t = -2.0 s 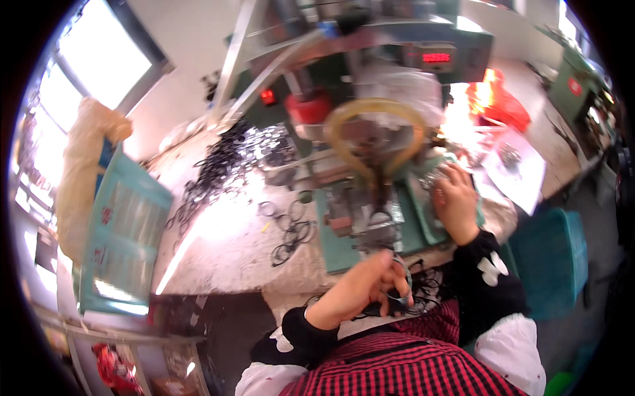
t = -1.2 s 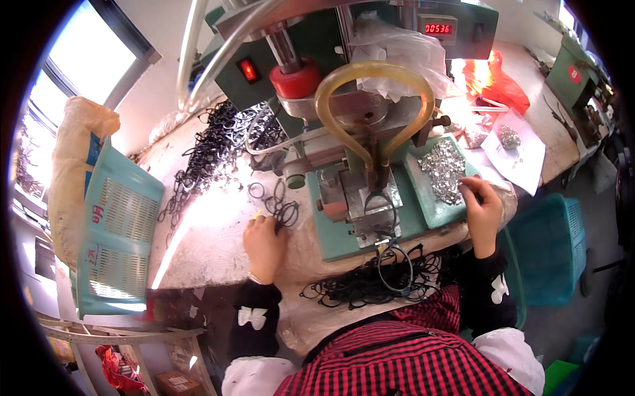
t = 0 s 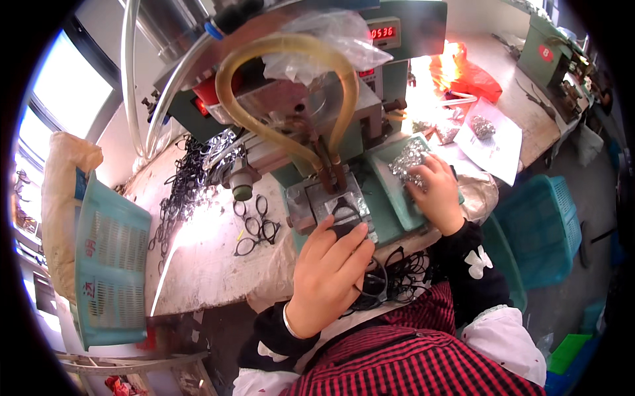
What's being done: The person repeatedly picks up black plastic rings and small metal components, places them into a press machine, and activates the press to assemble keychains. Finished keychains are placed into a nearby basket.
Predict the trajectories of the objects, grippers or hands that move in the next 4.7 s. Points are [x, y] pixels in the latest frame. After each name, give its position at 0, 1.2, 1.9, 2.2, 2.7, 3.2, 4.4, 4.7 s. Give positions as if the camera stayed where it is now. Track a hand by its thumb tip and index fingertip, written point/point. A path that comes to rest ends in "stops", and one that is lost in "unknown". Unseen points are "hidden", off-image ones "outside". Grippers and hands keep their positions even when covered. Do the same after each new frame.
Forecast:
black eyeglass frame: [257, 238] [253, 255] [319, 254] [348, 241] [362, 235] [366, 246] hidden hidden
black eyeglass frame: [246, 217] [246, 217] [246, 217] [246, 217] [246, 217] [246, 217] [232, 200] [349, 247]
left hand: [360, 253]/[370, 242] [247, 240]/[249, 239] [350, 311]/[314, 313] [390, 285]/[373, 288] [391, 293]/[372, 286] [231, 220]/[230, 208] [233, 217]/[228, 196] [343, 260]/[361, 245]
right hand: [413, 181]/[415, 172] [449, 198]/[448, 190] [338, 198]/[344, 163] [383, 184]/[379, 167] [420, 176]/[422, 172] [408, 165]/[409, 161] [338, 199]/[344, 162] [401, 182]/[404, 170]

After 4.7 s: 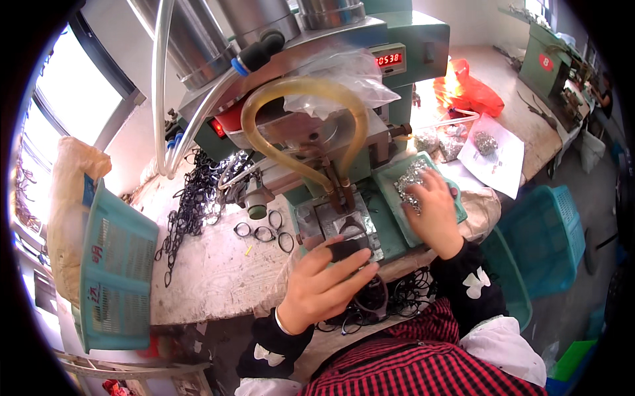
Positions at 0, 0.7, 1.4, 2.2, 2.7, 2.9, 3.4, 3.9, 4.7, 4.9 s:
black eyeglass frame: [281, 231] hidden hidden hidden hidden hidden hidden hidden [261, 250] [362, 257]
black eyeglass frame: [253, 232] hidden hidden [316, 259] hidden hidden hidden hidden hidden hidden
left hand: [355, 277]/[373, 264] [307, 294]/[296, 278] [233, 240]/[223, 232] [316, 270]/[326, 254] [370, 278]/[381, 272] [363, 279]/[373, 271] [275, 245]/[274, 242] [243, 257]/[237, 257] [285, 255]/[286, 242] [361, 281]/[371, 268]
right hand: [409, 202]/[412, 190] [410, 189]/[412, 182] [391, 214]/[392, 204] [358, 220]/[356, 198] [403, 197]/[407, 191] [390, 196]/[391, 190] [398, 185]/[398, 182] [411, 222]/[411, 216] [372, 229]/[371, 196] [418, 203]/[419, 191]

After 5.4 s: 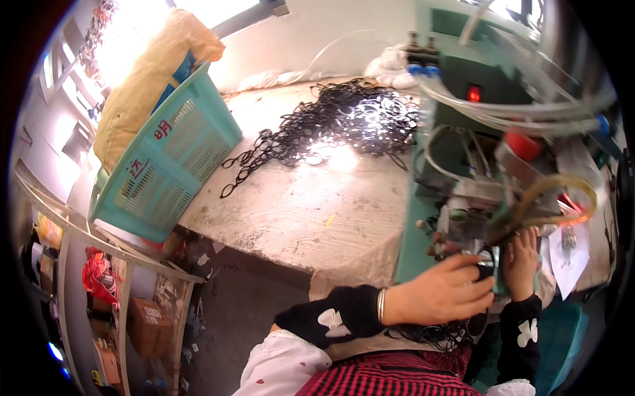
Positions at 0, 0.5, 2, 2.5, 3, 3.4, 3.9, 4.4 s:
black eyeglass frame: [482, 289] [512, 306] hidden hidden hidden hidden hidden hidden
bunch of black eyeglass frames: [266, 153] [276, 148] [360, 192] stops
black eyeglass frame: hidden hidden hidden hidden [335, 210] [335, 210] [363, 217] [463, 294]
left hand: [469, 304]/[492, 294] [271, 132]/[259, 130] [446, 300]/[466, 300] [447, 293]/[472, 293] [312, 222]/[314, 217] [331, 203]/[326, 208] [362, 214]/[369, 207] [452, 299]/[475, 292]
right hand: [514, 249]/[516, 240] [529, 274]/[538, 270] [500, 251]/[505, 236] [503, 225]/[505, 221] [524, 239]/[524, 231] [524, 273]/[528, 269] [485, 237]/[501, 216] [501, 246]/[508, 232]

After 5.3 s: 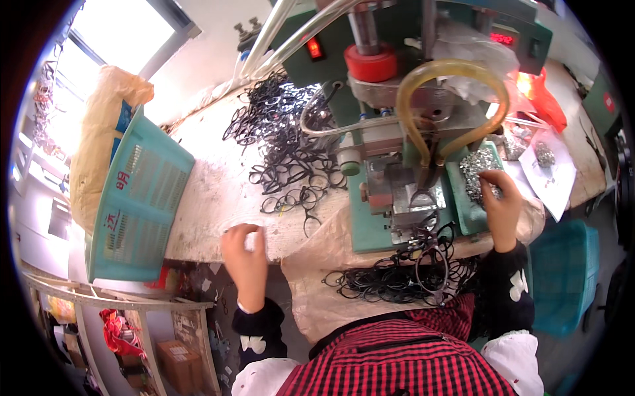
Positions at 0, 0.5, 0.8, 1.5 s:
black eyeglass frame: [283, 203] [293, 205] [301, 215] [426, 223]
left hand: [261, 233]/[256, 231] [270, 199]/[279, 199] [280, 194]/[276, 204] [449, 265]/[432, 271]
right hand: [485, 183]/[485, 178] [486, 208]/[489, 201] [432, 184]/[443, 165] [476, 187]/[481, 180]

